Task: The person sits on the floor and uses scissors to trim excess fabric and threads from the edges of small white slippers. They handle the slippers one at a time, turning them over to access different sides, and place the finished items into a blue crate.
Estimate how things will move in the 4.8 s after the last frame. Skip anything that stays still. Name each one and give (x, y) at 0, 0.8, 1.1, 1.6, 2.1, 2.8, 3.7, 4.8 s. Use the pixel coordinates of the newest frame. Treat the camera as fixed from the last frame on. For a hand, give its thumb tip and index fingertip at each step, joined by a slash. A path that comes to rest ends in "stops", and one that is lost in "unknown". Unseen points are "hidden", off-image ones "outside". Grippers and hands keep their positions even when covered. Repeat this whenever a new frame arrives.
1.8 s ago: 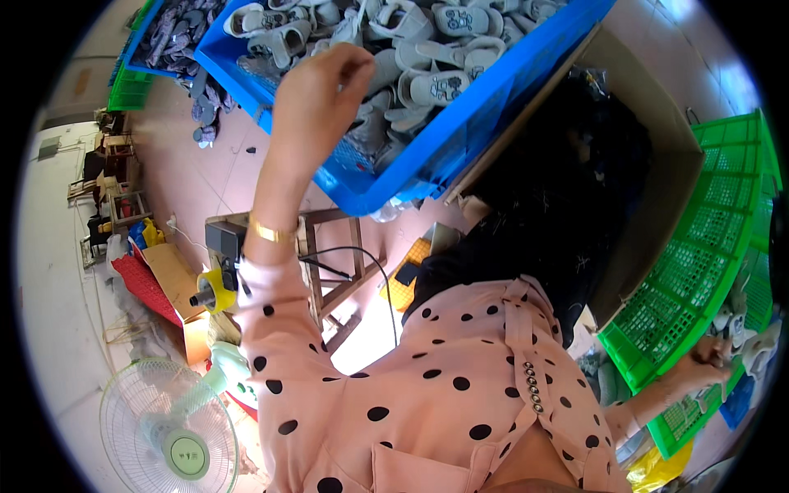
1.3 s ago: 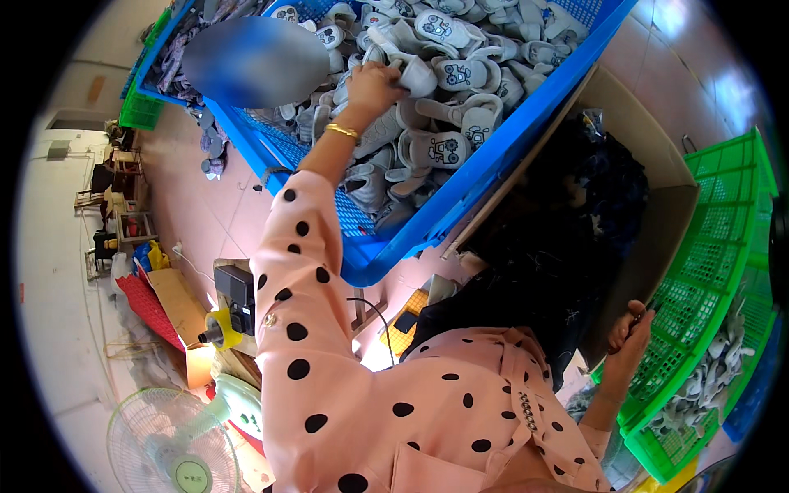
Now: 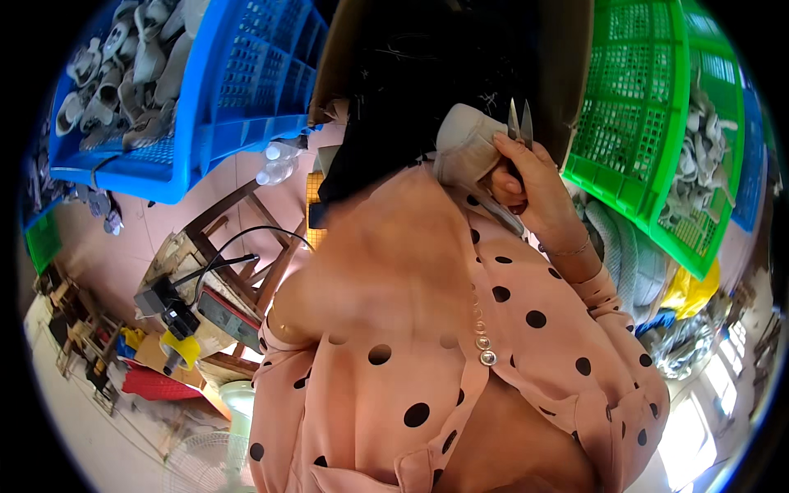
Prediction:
small white slipper with strap: (469, 150) (476, 162) (478, 164) (485, 162) (492, 166) (496, 167) (489, 168) (488, 170)
metal thread scissors: (520, 128) (511, 149) (503, 146) (516, 139) (525, 147) (519, 138) (526, 136) (521, 140)
left hand: (451, 290)/(459, 271) (472, 167)/(474, 126) (474, 171)/(474, 128) (480, 145)/(481, 122) (492, 129)/(491, 123) (487, 125)/(484, 123) (468, 154)/(463, 152) (474, 159)/(473, 148)
right hand: (502, 137)/(517, 174) (497, 158)/(533, 154) (488, 153)/(526, 152) (526, 118)/(517, 144) (518, 159)/(535, 165) (517, 147)/(528, 153) (501, 158)/(506, 132) (492, 157)/(504, 131)

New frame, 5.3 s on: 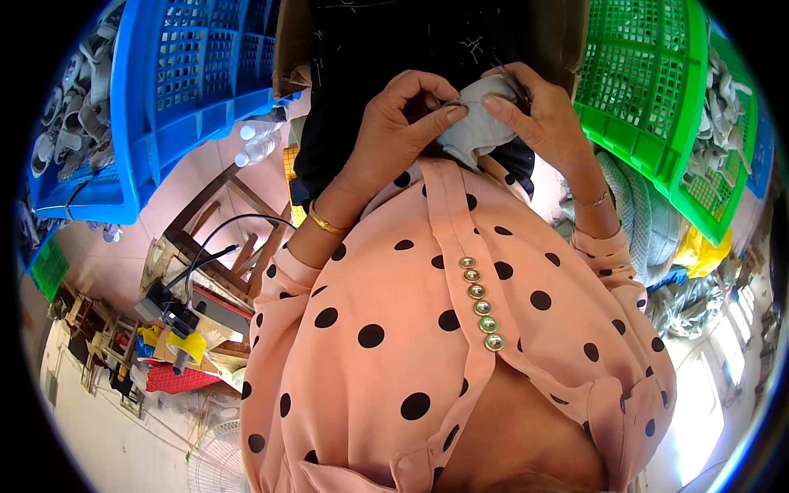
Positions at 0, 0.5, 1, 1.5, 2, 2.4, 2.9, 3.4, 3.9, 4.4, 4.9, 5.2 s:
small white slipper with strap: (477, 122) (497, 117) (474, 116) (479, 121) (494, 124) (484, 135) (500, 122) (508, 138) (469, 146) (461, 137) stops
metal thread scissors: (514, 84) (522, 80) (517, 83) (517, 89) (527, 96) (501, 99) (541, 144) (565, 128) (525, 38) (512, 79) (494, 79) (489, 78)
left hand: (458, 111)/(454, 102) (470, 108)/(461, 100) (440, 131)/(442, 122) (471, 101)/(443, 107) (486, 78)/(469, 111) (479, 80)/(463, 110) (457, 156)/(504, 147) (480, 142)/(507, 114) (458, 117)/(455, 116) (444, 93)/(449, 97) (442, 94)/(450, 91) (441, 98)/(446, 90)
right hand: (480, 106)/(496, 77) (507, 93)/(502, 72) (493, 96)/(498, 68) (487, 100)/(500, 81) (516, 110)/(546, 101) (497, 111)/(538, 102) (521, 150)/(528, 148) (528, 146)/(530, 146) (487, 50)/(481, 70) (494, 98)/(524, 81) (487, 94)/(537, 86) (486, 94)/(526, 81)

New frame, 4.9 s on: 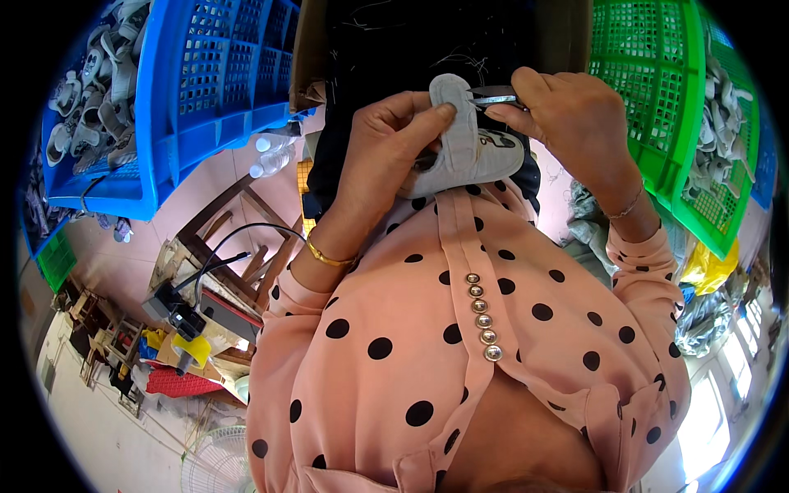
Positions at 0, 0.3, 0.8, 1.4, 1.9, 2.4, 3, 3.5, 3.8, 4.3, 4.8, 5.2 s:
small white slipper with strap: (466, 152) (466, 156) (457, 154) (447, 150) (443, 150) (445, 148) (449, 148) stops
metal thread scissors: (498, 97) (494, 96) (468, 107) (493, 117) (476, 117) (481, 115) (490, 93) (475, 100) (473, 104) (487, 92) (510, 37) (472, 95)
left hand: (449, 112)/(457, 109) (448, 115)/(454, 108) (444, 115)/(442, 130) (423, 102)/(424, 118) (421, 100)/(423, 118) (419, 99)/(420, 118) (422, 106)/(422, 124) (429, 110)/(434, 120) (431, 114)/(437, 120) (435, 118)/(442, 126) (431, 113)/(430, 132) (428, 107)/(413, 87)
right hand: (491, 111)/(539, 103) (491, 112)/(529, 99) (477, 108)/(489, 99) (484, 133)/(525, 127) (463, 131)/(509, 123) (467, 129)/(514, 126) (469, 121)/(509, 120) (466, 117)/(513, 106) (468, 121)/(512, 112) (459, 121)/(484, 92) (494, 67)/(504, 54) (452, 113)/(458, 131)

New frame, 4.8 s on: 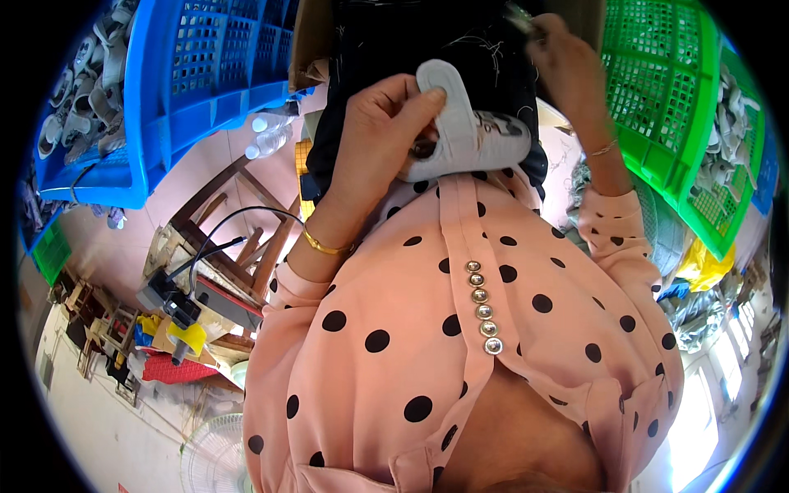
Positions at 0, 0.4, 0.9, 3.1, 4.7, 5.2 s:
small white slipper with strap: (465, 139) (463, 137) (475, 136) (472, 105) (421, 70) (407, 55)
metal thread scissors: (524, 22) (485, 79) (462, 63) hidden (502, 14) (571, 17)
left hand: (443, 95)/(441, 114) (439, 88)/(424, 67) (456, 126)/(457, 114) (247, 297)/(223, 324) (303, 137)/(285, 123) (431, 104)/(426, 85)
right hand: (507, 52)/(517, 39) (464, 96)/(468, 115) (450, 81)/(464, 108) (500, 69)/(497, 73) (462, 34)/(470, 47) (522, 41)/(488, 14)

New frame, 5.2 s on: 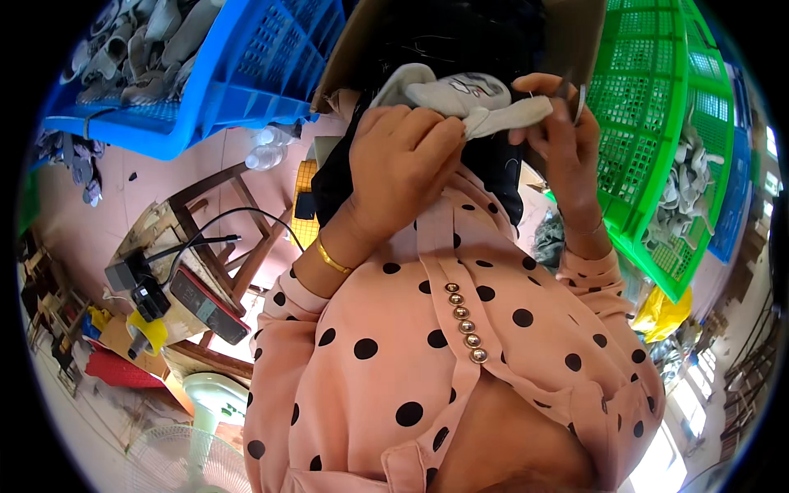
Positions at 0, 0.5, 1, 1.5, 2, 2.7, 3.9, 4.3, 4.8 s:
small white slipper with strap: (450, 101) (481, 103) (459, 196) (460, 193) (455, 197) (443, 176) (449, 184) (447, 185) (443, 177)
metal thread scissors: (570, 95) (585, 102) (530, 128) (502, 121) (497, 128) (516, 106) (483, 140) (512, 122) (482, 147)
left hand: (454, 143)/(457, 127) (488, 147)/(494, 123) (482, 141)/(475, 128) (481, 143)/(479, 122) (475, 153)/(472, 129) (425, 85)/(431, 90) (448, 120)/(448, 131) (444, 124)/(444, 142) (449, 116)/(447, 129)
right hand: (536, 107)/(512, 84) (541, 105)/(529, 99) (506, 142)/(530, 128) (488, 136)/(531, 136) (489, 137)/(527, 141) (490, 113)/(478, 132) (474, 152)/(517, 152) (483, 133)/(496, 130) (455, 163)/(457, 151)

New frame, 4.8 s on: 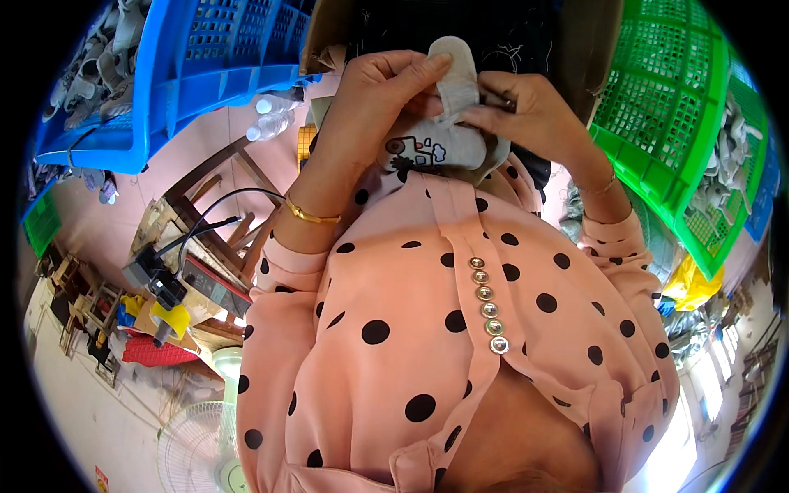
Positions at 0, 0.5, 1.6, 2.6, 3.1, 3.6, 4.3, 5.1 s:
small white slipper with strap: (448, 136) (438, 139) (432, 141) (454, 135) (442, 134) (448, 138) (454, 111) (476, 103)
metal thread scissors: (496, 97) (493, 73) (458, 101) (474, 70) (482, 62) (490, 68) (549, 96) (528, 96)
left hand: (446, 62)/(448, 79) (443, 90)/(433, 107) (434, 84)/(430, 100) (443, 105)/(421, 94) (324, 47)/(318, 34) (445, 100)/(434, 110) (420, 61)/(418, 77) (489, 146)/(486, 126)
right hand: (461, 118)/(467, 103) (469, 94)/(491, 79) (453, 115)/(494, 102) (449, 84)/(451, 83) (457, 84)/(465, 98) (461, 85)/(468, 90) (514, 108)/(530, 69) (513, 106)/(520, 87)

